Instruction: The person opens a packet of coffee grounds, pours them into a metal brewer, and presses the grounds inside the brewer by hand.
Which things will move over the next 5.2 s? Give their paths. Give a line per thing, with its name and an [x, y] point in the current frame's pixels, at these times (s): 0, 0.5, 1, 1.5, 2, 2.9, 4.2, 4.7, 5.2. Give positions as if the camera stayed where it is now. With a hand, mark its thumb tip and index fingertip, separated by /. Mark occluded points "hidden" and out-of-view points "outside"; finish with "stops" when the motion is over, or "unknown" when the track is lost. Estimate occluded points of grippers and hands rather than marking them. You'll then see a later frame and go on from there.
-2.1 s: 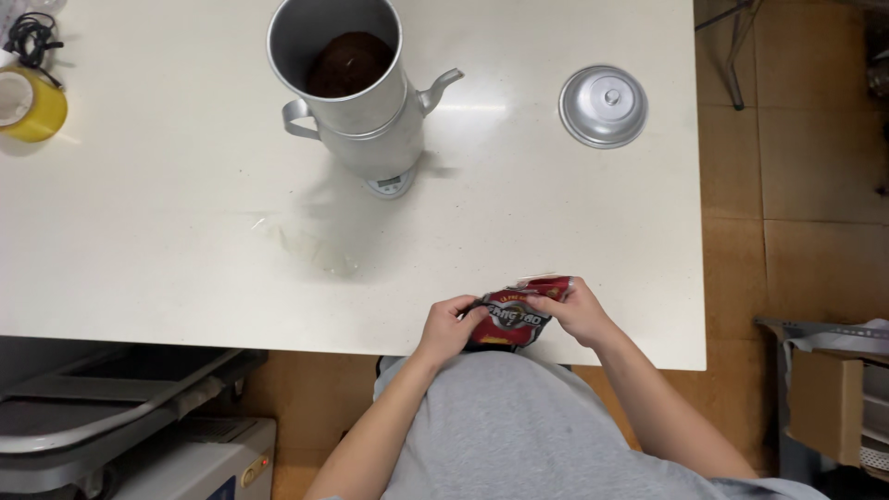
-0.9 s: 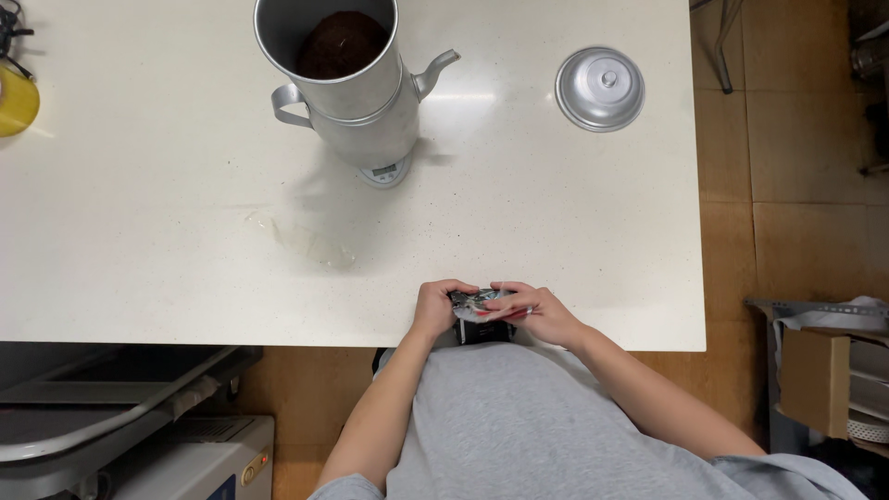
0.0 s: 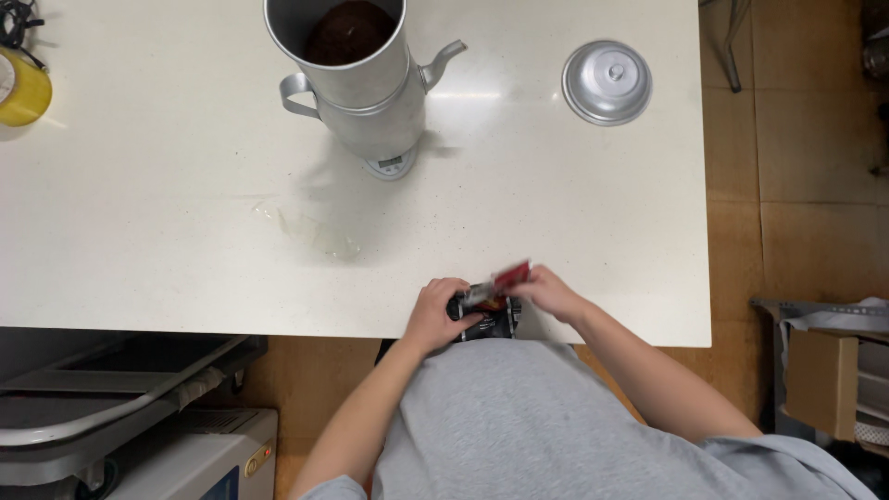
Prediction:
red and black coffee packet: [486, 311] [486, 314] [490, 287] [515, 330] [509, 322] [510, 325] [495, 344] [493, 316] [487, 278]
left hand: [478, 320]/[465, 290] [450, 344]/[469, 301] [472, 302]/[465, 271] [515, 354]/[494, 327] [511, 335]/[492, 319] [515, 344]/[493, 320] [490, 326]/[491, 321] [484, 297]/[474, 296] [479, 295]/[447, 270]
right hand: [508, 289]/[496, 285] [502, 302]/[488, 294] [511, 280]/[496, 275] [526, 282]/[509, 286] [538, 244]/[526, 234] [540, 273]/[511, 248] [507, 344]/[504, 339] [515, 373]/[499, 336] [500, 315]/[517, 234]

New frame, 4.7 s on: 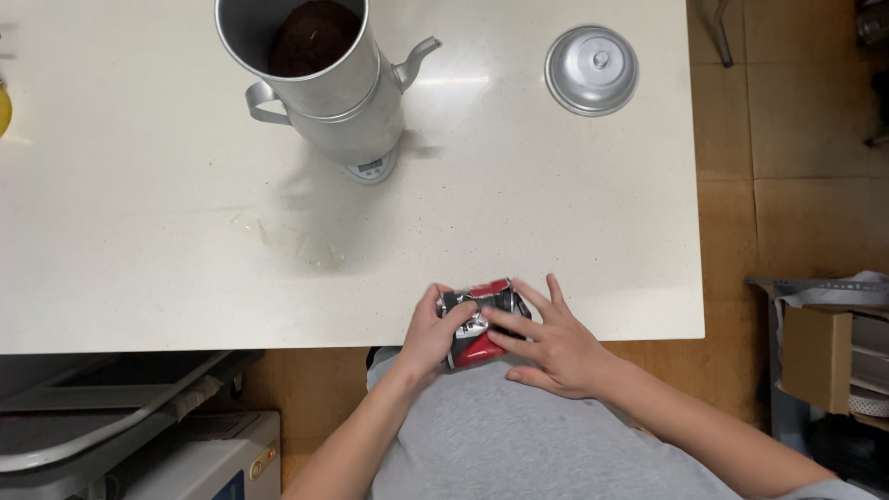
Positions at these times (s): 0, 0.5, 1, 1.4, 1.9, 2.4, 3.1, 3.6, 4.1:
red and black coffee packet: [482, 322] [472, 288] [477, 320] [481, 320] [436, 319] [411, 298] [331, 289] [238, 272] [196, 273]
strip of clear tape: [288, 239] [288, 239] [288, 239] [288, 239] [288, 239] [288, 239] [288, 239] [288, 239] [257, 217]
left hand: [472, 303]/[462, 301] [464, 307]/[429, 281] [480, 362]/[470, 309] [485, 346]/[480, 312] [420, 317]/[427, 296] [306, 301]/[341, 279] [305, 267]/[324, 255] [228, 272]/[216, 263] [182, 274]/[169, 270]
right hand: [506, 380]/[489, 343] [486, 326]/[502, 240] [489, 340]/[484, 295] [507, 342]/[488, 313] [498, 292]/[437, 287] [427, 285]/[402, 297] [373, 297]/[347, 297] [380, 266]/[385, 259] [311, 244]/[303, 227]

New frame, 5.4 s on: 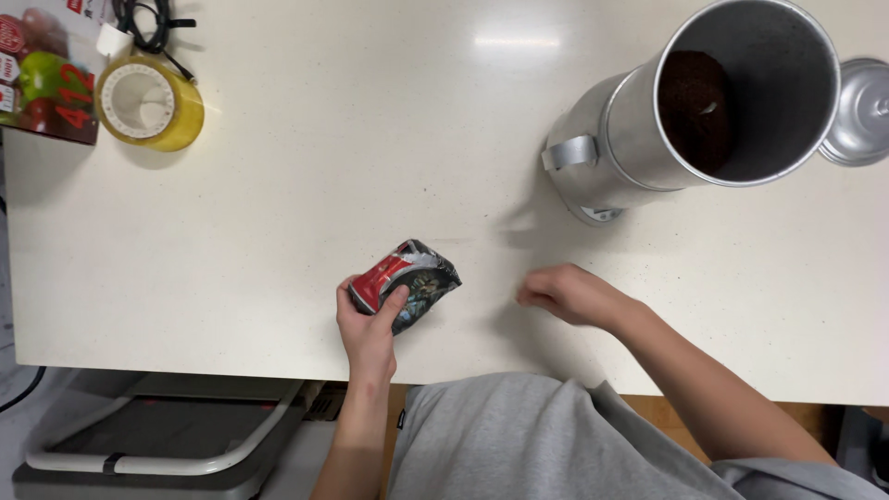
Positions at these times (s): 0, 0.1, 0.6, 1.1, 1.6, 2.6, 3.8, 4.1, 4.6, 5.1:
red and black coffee packet: [406, 283] [409, 280] [511, 304] [558, 347] [550, 345] [538, 318] [556, 382] [565, 406] [553, 375] [547, 359]
strip of clear tape: [520, 296] [545, 310] [665, 486] outside outside outside outside [720, 498] hidden hidden
left hand: [402, 287]/[371, 272] [408, 285]/[374, 269] [517, 320]/[480, 278] [566, 373]/[526, 313] [555, 367]/[520, 308] [551, 347]/[501, 292] [560, 413]/[522, 349] [563, 438]/[528, 378] [556, 406]/[519, 347] [570, 380]/[523, 335]
right hand: [524, 306]/[526, 302] [554, 329]/[554, 325] [638, 444]/[645, 431] [644, 387]/[668, 371] [675, 446]/[700, 439] [612, 468]/[630, 447] [635, 347]/[636, 313] [611, 349]/[591, 332] [688, 417]/[675, 344] [591, 321]/[559, 316]

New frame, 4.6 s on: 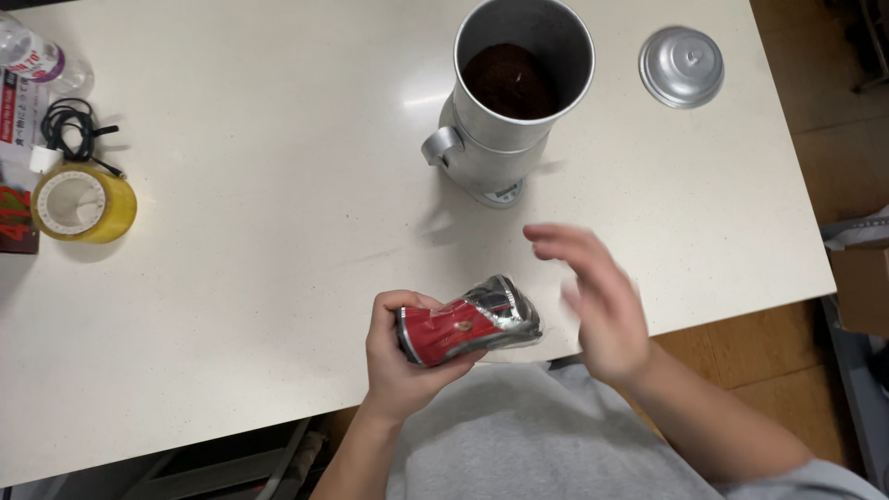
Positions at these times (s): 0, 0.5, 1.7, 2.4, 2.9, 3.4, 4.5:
red and black coffee packet: [467, 324] [462, 314] [441, 274] [495, 294] [494, 278] [516, 303] [667, 259]
left hand: [480, 351]/[429, 308] [488, 327]/[434, 300] [449, 282]/[404, 267] [488, 298]/[476, 269] [487, 303]/[436, 270] [518, 282]/[507, 273] [482, 284]/[481, 279]
right hand: [545, 299]/[525, 249] [482, 266]/[464, 276] [501, 321]/[508, 340] [489, 299]/[491, 276] [514, 283]/[499, 272] [525, 302]/[526, 283] [635, 205]/[640, 198]

